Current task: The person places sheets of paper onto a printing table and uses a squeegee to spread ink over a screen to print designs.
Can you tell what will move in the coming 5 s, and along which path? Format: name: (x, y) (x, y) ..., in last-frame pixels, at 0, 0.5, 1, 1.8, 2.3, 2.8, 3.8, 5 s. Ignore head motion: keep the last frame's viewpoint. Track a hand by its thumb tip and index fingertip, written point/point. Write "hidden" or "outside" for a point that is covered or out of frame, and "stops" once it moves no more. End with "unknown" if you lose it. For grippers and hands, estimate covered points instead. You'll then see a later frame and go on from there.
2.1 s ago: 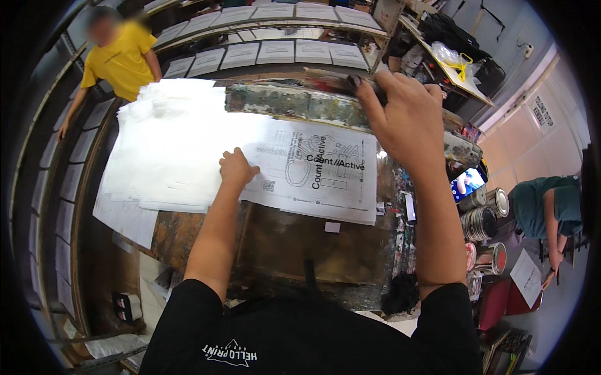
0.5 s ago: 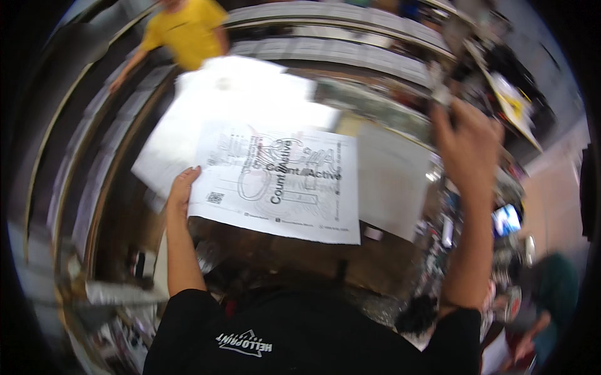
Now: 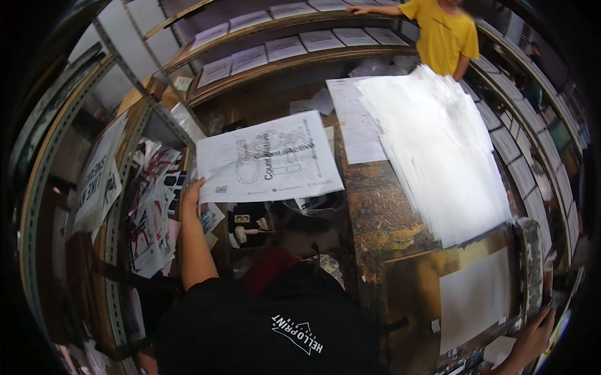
printed white paper sheet: (268, 159) (151, 197) (153, 215) hidden hidden hidden hidden hidden
ink-stained screen printing frame: (537, 277) hidden hidden (533, 297) (531, 311) (530, 306) (516, 293) (518, 292)
wooden squeegee: (549, 291) hidden hidden (544, 293) (524, 327) (525, 326) (488, 325) (488, 327)
roll of tape with red core: hidden hidden hidden hidden outside outside (437, 371) (437, 369)
left hand: (201, 171)/(206, 172) (156, 235)/(159, 238) (139, 240)/(137, 257) (498, 311)/(542, 288) (494, 311)/(526, 288) (495, 316)/(531, 287) (462, 321)/(496, 299) (463, 320)/(497, 299)

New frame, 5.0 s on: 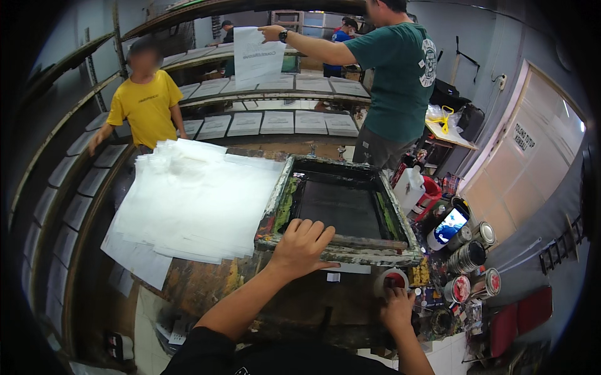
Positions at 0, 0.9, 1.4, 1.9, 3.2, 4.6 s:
ink-stained screen printing frame: (338, 206) (334, 208) (336, 208) (332, 206) (333, 210) (328, 222)
wooden squeegee: (355, 244) (355, 242) (354, 242) (352, 240) (352, 244) (341, 267)
left hand: (335, 266)/(330, 231) (337, 264)/(329, 228) (337, 263)/(330, 228) (336, 263)/(332, 227) (335, 268)/(331, 233) (322, 284)/(323, 261)

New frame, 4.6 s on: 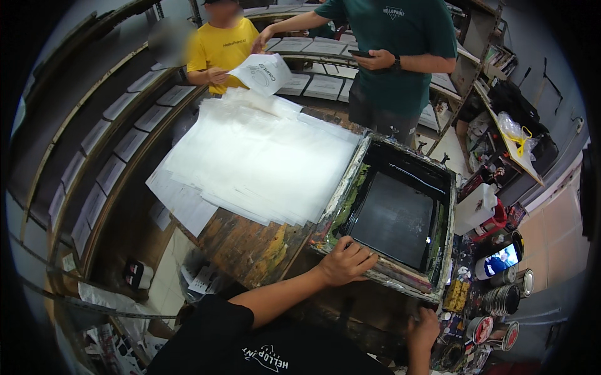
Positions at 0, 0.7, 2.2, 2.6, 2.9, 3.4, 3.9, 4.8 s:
right hand: (411, 320)/(420, 312) (413, 305)/(417, 300) (386, 291)/(397, 274) stops

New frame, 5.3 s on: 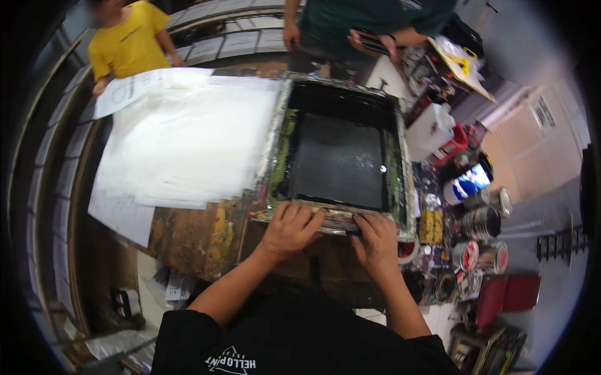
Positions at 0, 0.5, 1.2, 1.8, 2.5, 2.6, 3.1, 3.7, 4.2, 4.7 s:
ink-stained screen printing frame: (338, 157) (340, 161) (337, 156) (336, 155) (332, 155) (333, 157) (333, 154) (331, 148) (327, 151) (324, 152)
wooden squeegee: (338, 218) (344, 219) (338, 219) (338, 215) (330, 213) (330, 215) (329, 208) (340, 206) (333, 209) (331, 211)
left hand: (319, 234)/(321, 211) (317, 235)/(316, 213) (315, 230)/(321, 210) (321, 225)/(326, 204) (299, 252)/(291, 228) (275, 255)/(259, 231) (235, 253)/(219, 239) (233, 254)/(222, 245) stops
right hand: (356, 240)/(358, 218) (404, 239)/(408, 232) (398, 224)/(402, 216) (353, 230)/(354, 212) (360, 230)/(359, 212) (358, 229)/(358, 212) (351, 201)/(361, 201) (355, 196)/(366, 197) (348, 205)/(362, 199) (347, 209)/(360, 207)

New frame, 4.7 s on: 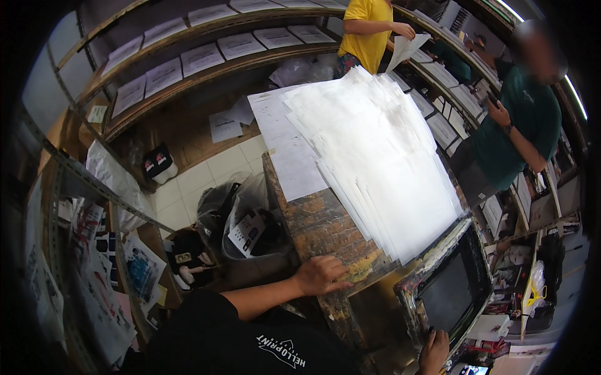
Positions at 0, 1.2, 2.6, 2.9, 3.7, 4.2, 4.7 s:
left hand: (350, 286)/(344, 272) (375, 262)/(374, 248) (267, 61)/(265, 31) (234, 50)/(228, 26) (200, 45)/(198, 24) (258, 78)/(242, 77) (342, 256)/(326, 256)
right hand: (433, 331)/(433, 335) (436, 341)/(439, 336) (335, 310)/(342, 292) (327, 314)/(342, 289) (326, 318)/(344, 288) (325, 315)/(344, 285) (328, 307)/(340, 284)

